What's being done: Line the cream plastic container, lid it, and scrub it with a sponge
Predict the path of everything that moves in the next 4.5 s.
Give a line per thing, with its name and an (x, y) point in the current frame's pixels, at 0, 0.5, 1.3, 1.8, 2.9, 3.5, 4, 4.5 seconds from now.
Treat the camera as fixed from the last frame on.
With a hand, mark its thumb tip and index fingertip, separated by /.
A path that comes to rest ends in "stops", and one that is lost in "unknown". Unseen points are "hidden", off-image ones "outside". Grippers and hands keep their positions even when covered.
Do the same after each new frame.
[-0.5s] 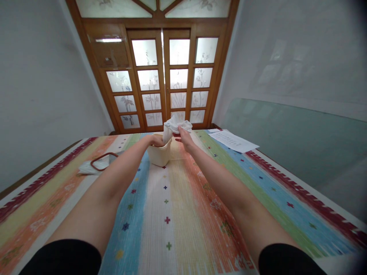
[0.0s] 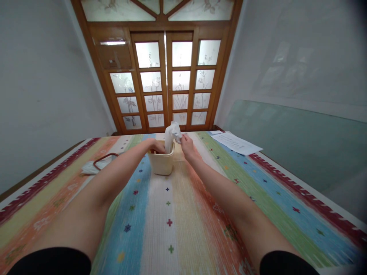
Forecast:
white plastic bag liner: (176, 132) (176, 138) (177, 139) (161, 136) (162, 151) (160, 146) (155, 151) (163, 160)

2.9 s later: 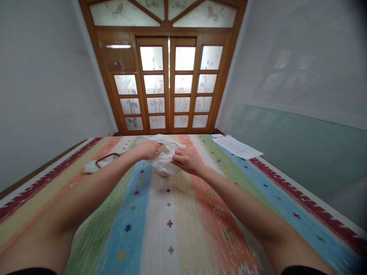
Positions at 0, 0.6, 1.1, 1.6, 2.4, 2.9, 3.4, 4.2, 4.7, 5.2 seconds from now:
white plastic bag liner: (165, 154) (163, 148) (158, 153) (165, 162) (170, 165) (169, 170) (163, 176) (161, 179) (161, 180) (163, 174)
cream plastic container: (161, 167) (161, 167) (159, 166) (160, 165) (162, 164) (164, 170) (154, 176) (150, 178) (149, 181) (154, 178)
left hand: (162, 152)/(162, 148) (153, 145)/(148, 141) (147, 143)/(145, 139) (153, 159)/(149, 147) (162, 167)/(156, 153) (149, 161)/(147, 151) (144, 156)/(148, 144) (152, 166)/(157, 148) (156, 165)/(158, 149) (157, 168)/(157, 148)
right hand: (171, 161)/(177, 164) (179, 147)/(181, 153) (165, 148)/(161, 149) (156, 153)/(151, 155) unknown

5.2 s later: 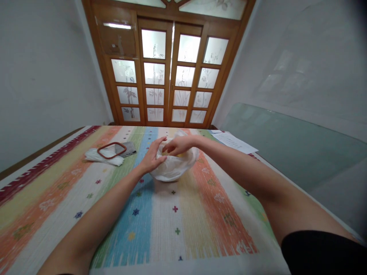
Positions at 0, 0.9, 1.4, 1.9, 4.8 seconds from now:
white plastic bag liner: (172, 163) (171, 160) (173, 159) (174, 156) (180, 155)
cream plastic container: (171, 165) (169, 167) (170, 167) (170, 165) (179, 164)
left hand: (168, 157)/(167, 138) (157, 142)/(161, 139) (167, 151)/(164, 138) (159, 145)/(160, 139) (165, 149)/(168, 145)

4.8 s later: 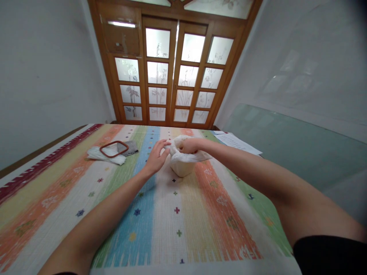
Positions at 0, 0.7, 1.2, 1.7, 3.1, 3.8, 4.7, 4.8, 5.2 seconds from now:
white plastic bag liner: (183, 156) (185, 154) (182, 151) (180, 152) hidden hidden (184, 152) (184, 152) (180, 149)
cream plastic container: (182, 165) (183, 165) (183, 164) (179, 165) (181, 163) (180, 163) (182, 160) (183, 160) (179, 157)
left hand: (169, 149)/(171, 145) (173, 158)/(177, 145) (174, 157)/(176, 146) (169, 148)/(169, 152) (170, 146)/(173, 141) (167, 148)/(172, 145) (181, 163)/(172, 138) (181, 164)/(171, 138) (180, 161)/(168, 136)

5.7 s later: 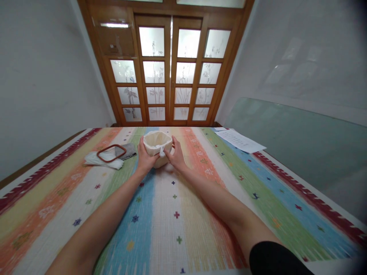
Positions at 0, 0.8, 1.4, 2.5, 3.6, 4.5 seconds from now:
left hand: (162, 153)/(143, 136) (156, 151)/(146, 137) (159, 153)/(143, 137) (157, 152)/(147, 139) (147, 148)/(146, 143) (141, 144)/(140, 146)
right hand: (164, 149)/(172, 136) (171, 149)/(171, 152) (165, 156)/(167, 159) (164, 154)/(164, 153) (171, 145)/(173, 138) (177, 142)/(174, 139)

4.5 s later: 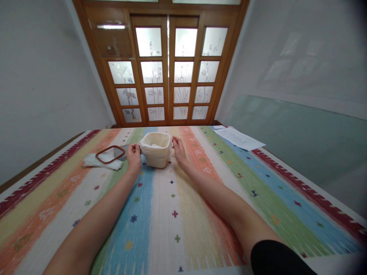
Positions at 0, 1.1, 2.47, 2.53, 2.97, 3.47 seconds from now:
right hand: (174, 141)/(172, 138) (159, 156)/(164, 133) (160, 153)/(167, 143) (159, 153)/(167, 143) (156, 156)/(165, 145) (167, 141)/(167, 139)

